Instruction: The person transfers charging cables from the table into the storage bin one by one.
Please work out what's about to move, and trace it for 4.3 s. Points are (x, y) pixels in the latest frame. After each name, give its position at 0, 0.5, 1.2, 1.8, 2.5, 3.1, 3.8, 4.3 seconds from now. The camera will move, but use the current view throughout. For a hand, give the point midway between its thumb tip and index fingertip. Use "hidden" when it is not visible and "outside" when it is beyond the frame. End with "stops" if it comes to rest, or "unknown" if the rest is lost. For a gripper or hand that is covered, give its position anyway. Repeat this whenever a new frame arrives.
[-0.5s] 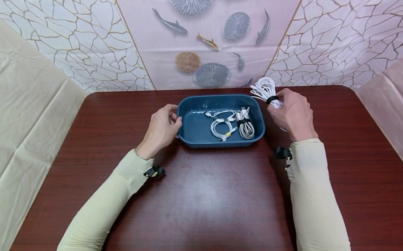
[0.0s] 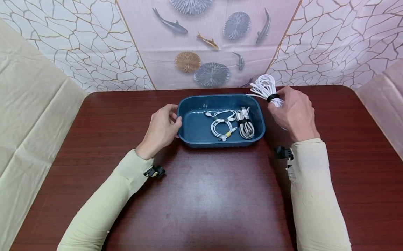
large white cable bundle with black strap: (271, 96) (272, 94) (274, 92) (274, 90) (271, 86) (266, 86) (258, 88) (253, 91)
right hand: (278, 98) (278, 96) (280, 95) (281, 92) (278, 90) (274, 91) (267, 92) (263, 94)

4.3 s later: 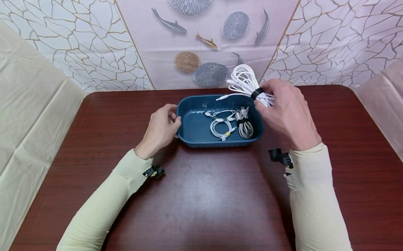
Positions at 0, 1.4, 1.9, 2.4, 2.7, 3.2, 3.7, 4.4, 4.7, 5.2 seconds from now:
large white cable bundle with black strap: (253, 91) (241, 98) (238, 100) (235, 102) (232, 104) (229, 107) (224, 110) (220, 113) (219, 115) (216, 118)
right hand: (262, 94) (249, 100) (247, 102) (243, 105) (242, 107) (238, 109) (234, 112) (230, 114) (228, 115) (225, 118)

